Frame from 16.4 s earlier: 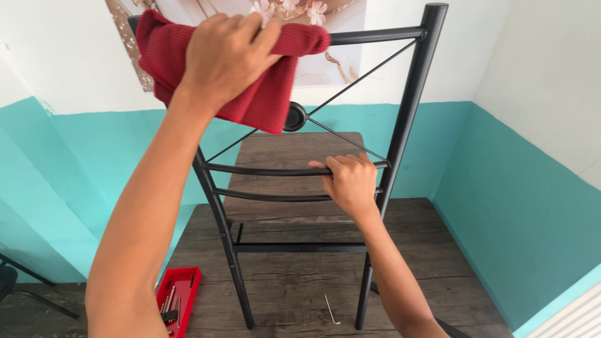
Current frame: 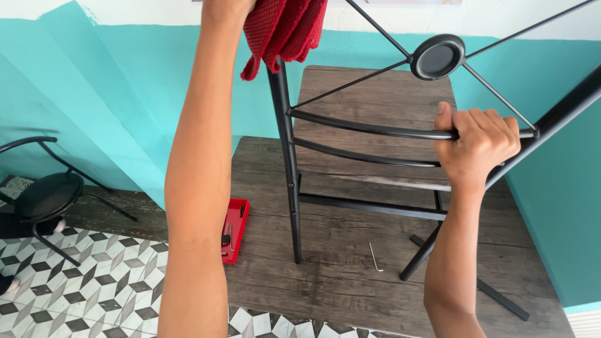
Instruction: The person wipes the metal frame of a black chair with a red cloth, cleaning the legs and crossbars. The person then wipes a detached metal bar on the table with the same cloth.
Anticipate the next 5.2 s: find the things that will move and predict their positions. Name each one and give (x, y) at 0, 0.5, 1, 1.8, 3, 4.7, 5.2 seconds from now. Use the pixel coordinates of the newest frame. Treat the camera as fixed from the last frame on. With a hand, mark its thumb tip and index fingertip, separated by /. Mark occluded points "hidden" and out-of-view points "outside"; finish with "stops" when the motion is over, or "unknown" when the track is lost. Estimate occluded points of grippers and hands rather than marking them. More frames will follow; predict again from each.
red cloth: hidden hidden hidden (294, 78) (307, 55) (296, 21) (302, 30)
right hand: (449, 101)/(459, 140) (449, 100)/(458, 141) (450, 100)/(457, 141) (456, 104)/(461, 142) (455, 109)/(463, 145) stops

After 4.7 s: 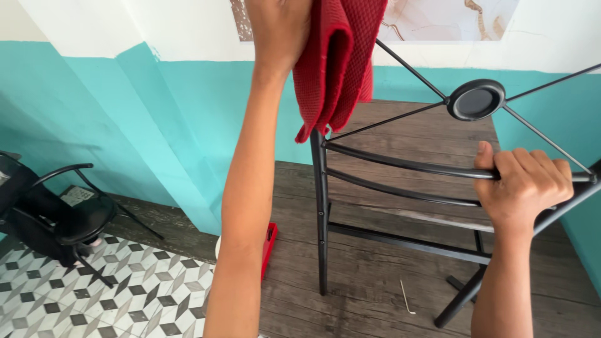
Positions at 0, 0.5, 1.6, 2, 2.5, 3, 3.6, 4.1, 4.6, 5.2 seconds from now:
red cloth: (335, 58) (340, 66) (343, 138) (350, 117) (361, 78) (360, 114) (358, 87) (354, 139) (351, 101) (337, 167)
left hand: outside/(291, 1) outside (332, 121)/(322, 96) (338, 85)/(324, 65) (341, 16)/outside (346, 76)/(326, 70) (344, 26)/(326, 17) (344, 96)/(334, 83) (333, 56)/(326, 58) (323, 131)/(330, 123)
right hand: (494, 150)/(502, 184) (493, 149)/(503, 183) (488, 151)/(497, 179) (489, 152)/(502, 180) (480, 142)/(501, 177) (491, 146)/(506, 173) (488, 148)/(507, 178) (490, 147)/(506, 177) (491, 149)/(506, 179) (490, 144)/(503, 175)

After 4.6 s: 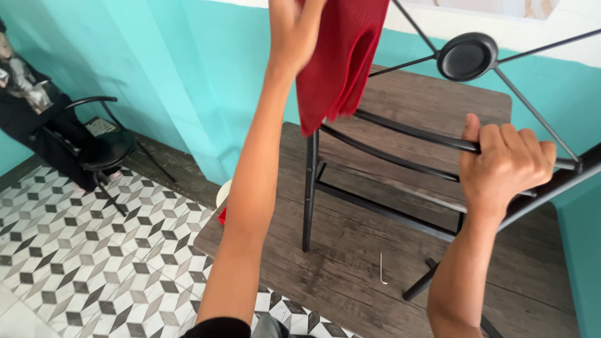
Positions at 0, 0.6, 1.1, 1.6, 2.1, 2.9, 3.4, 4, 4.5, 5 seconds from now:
red cloth: (338, 54) (318, 124) (322, 122) (321, 139) (318, 142) (318, 142) (305, 153) (317, 120) (327, 125) (329, 133)
left hand: outside/(317, 3) (306, 83)/(319, 78) (310, 81)/(320, 73) (316, 106)/(310, 93) (321, 105)/(318, 94) (314, 115)/(304, 93) (295, 140)/(299, 100) (315, 107)/(295, 63) (318, 106)/(320, 82) (321, 104)/(310, 81)
right hand: (477, 124)/(487, 159) (477, 119)/(484, 154) (481, 117)/(485, 156) (485, 123)/(484, 156) (477, 131)/(486, 167) (476, 131)/(481, 168) (498, 137)/(497, 170) (486, 128)/(494, 160) (488, 128)/(499, 161) (494, 134)/(502, 162)

